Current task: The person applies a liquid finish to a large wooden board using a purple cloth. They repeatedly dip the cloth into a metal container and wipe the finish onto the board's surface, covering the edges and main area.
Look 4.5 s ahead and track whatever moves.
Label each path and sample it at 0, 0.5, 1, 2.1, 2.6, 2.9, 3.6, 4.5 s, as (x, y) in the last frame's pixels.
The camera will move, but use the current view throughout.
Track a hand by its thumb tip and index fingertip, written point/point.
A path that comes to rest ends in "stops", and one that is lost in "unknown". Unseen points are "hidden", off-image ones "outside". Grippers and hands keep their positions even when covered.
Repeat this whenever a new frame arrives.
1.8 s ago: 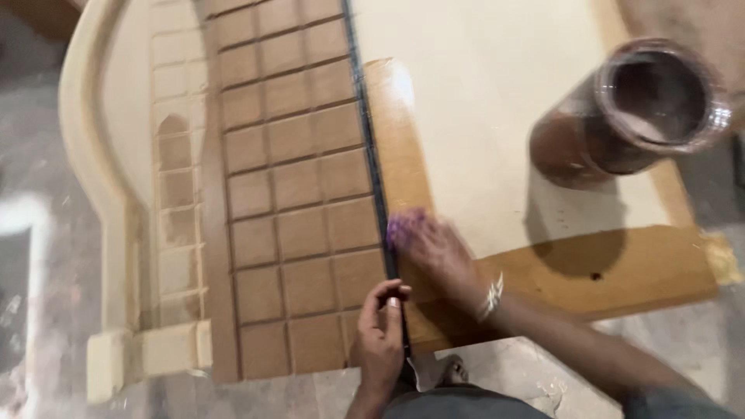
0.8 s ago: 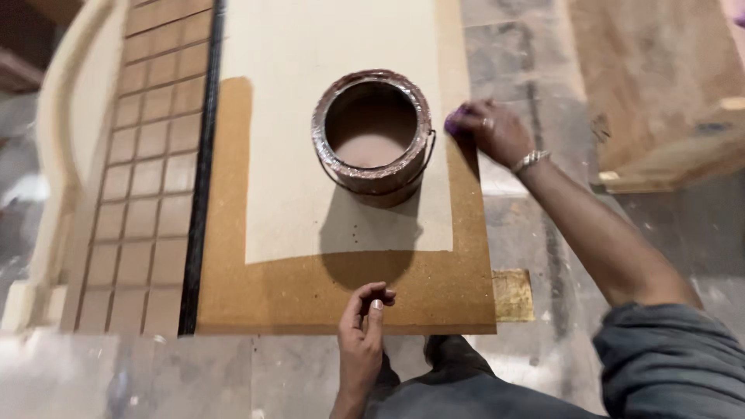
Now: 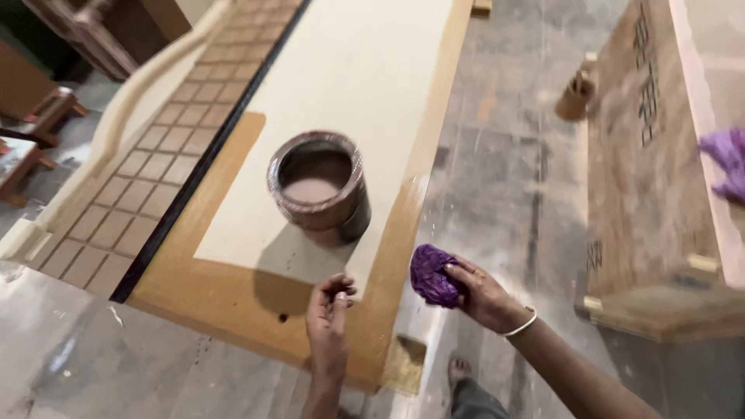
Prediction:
purple cloth: (434, 276) (374, 172) hidden (304, 81) (285, 146) (322, 69) (346, 21) (342, 1)
metal can of finish: (321, 192) (321, 192) (321, 189) (291, 184) stops
left hand: (340, 292)/(341, 276) (308, 228)/(280, 227) (287, 220)/(276, 215) (334, 110)/(321, 107) (337, 124)/(331, 120) (346, 90)/(343, 86) (369, 33)/(358, 33) (349, 74)/(330, 74)
right hand: (451, 269)/(435, 260) (391, 178)/(366, 157) (318, 186)/(312, 184) (306, 82)/(296, 78) (301, 151)/(284, 147) (337, 70)/(321, 69) (349, 24)/(342, 23) (352, 4)/(338, 3)

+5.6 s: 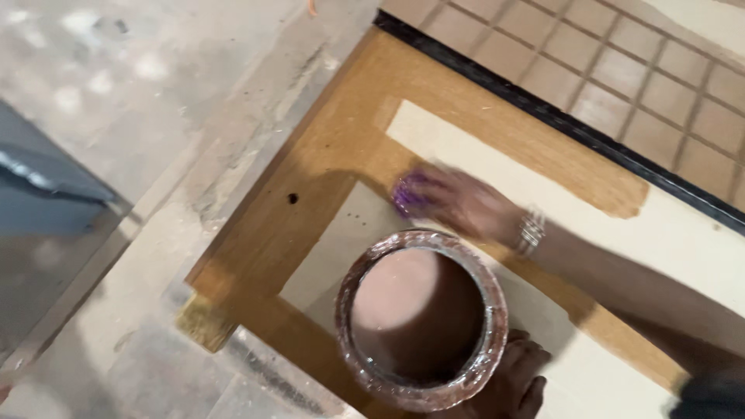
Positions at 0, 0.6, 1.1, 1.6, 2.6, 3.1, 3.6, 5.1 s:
purple cloth: (411, 193) (397, 180) (412, 182) outside (569, 234) (361, 75) (613, 210) outside
left hand: (538, 384)/(544, 356) (529, 383)/(535, 360) (528, 359)/(534, 342) (676, 401)/(689, 375) (539, 323)/(540, 299) (513, 325)/(515, 304) (603, 334)/(611, 310) outside
right hand: (456, 185)/(421, 182) (416, 194)/(387, 184) (425, 216)/(409, 193) outside (538, 265)/(551, 230) (342, 105)/(337, 91) (591, 239)/(597, 206) outside

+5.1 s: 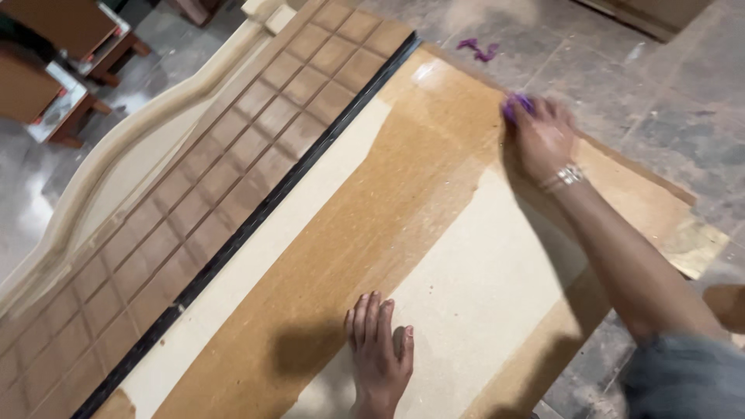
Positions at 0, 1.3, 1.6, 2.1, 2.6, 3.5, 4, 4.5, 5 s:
purple cloth: (518, 109) (241, 272) (176, 374) outside outside (291, 216) outside outside (227, 252)
left hand: (406, 330)/(387, 305) (385, 350)/(366, 327) outside outside outside outside outside outside (214, 412)/(190, 395)
right hand: (513, 122)/(511, 107) (248, 276)/(235, 269) (174, 365)/(158, 361) outside outside (287, 223)/(281, 211) outside outside (246, 262)/(221, 248)

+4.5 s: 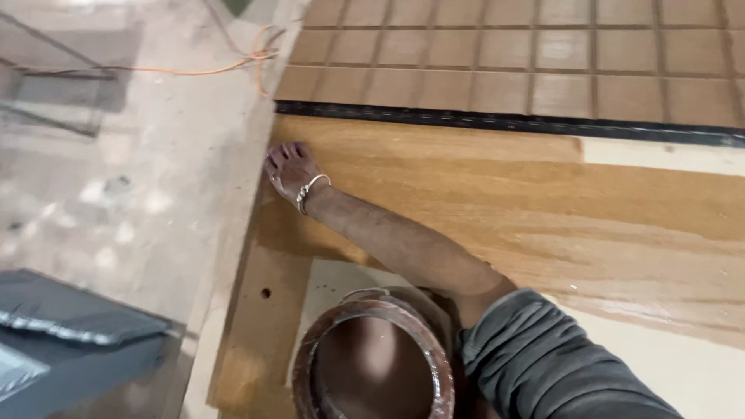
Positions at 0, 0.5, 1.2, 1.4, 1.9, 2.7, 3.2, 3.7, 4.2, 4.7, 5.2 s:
purple cloth: (283, 152) (679, 169) (731, 171) (535, 149) (624, 164) outside outside outside outside outside outside
left hand: (471, 312)/(456, 281) (598, 294)/(592, 259) (658, 307)/(646, 281) (626, 334)/(617, 315) (637, 332)/(634, 313) outside outside (701, 347)/(714, 313) outside (734, 388)/(728, 344) (695, 363)/(680, 324)
right hand: (277, 175)/(273, 158) (678, 195)/(682, 160) (698, 194)/(708, 170) (510, 179)/(508, 154) (610, 184)/(614, 157) outside outside outside outside outside outside

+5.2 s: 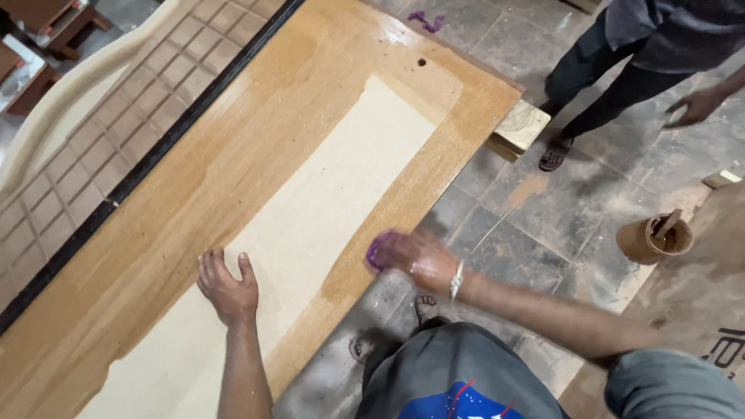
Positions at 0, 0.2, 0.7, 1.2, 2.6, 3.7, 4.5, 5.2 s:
purple cloth: (383, 250) (450, 124) (329, 275) outside hidden (178, 102) (179, 80) (261, 294)
metal can of finish: outside outside outside outside outside (212, 124) stops
left hand: (243, 257)/(218, 250) (246, 277)/(218, 268) (237, 370)/(220, 356) outside outside (178, 124)/(150, 101) (164, 240)/(160, 228) (177, 339)/(164, 325)
right hand: (393, 257)/(378, 249) (454, 142)/(446, 133) (350, 294)/(320, 285) outside (408, 256)/(401, 253) (179, 95)/(180, 92) (192, 76)/(173, 64) (272, 309)/(250, 294)

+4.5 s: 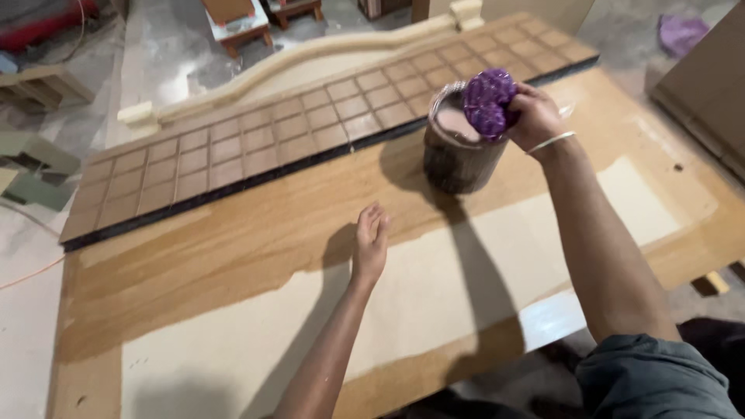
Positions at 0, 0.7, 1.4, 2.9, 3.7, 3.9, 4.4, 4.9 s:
purple cloth: (490, 104) (430, 307) (591, 256) (368, 347) outside (296, 392) (627, 243) (712, 185)
left hand: (385, 216)/(377, 203) (339, 305)/(330, 286) (392, 289)/(384, 269) (256, 384)/(247, 374) outside (187, 411)/(178, 389) (424, 305)/(411, 283) (428, 288)/(416, 267)
right hand: (507, 106)/(494, 90) (433, 327)/(420, 301) (581, 264)/(582, 251) (382, 374)/(357, 367) outside outside/(283, 402) (620, 258)/(620, 239) (702, 201)/(698, 187)

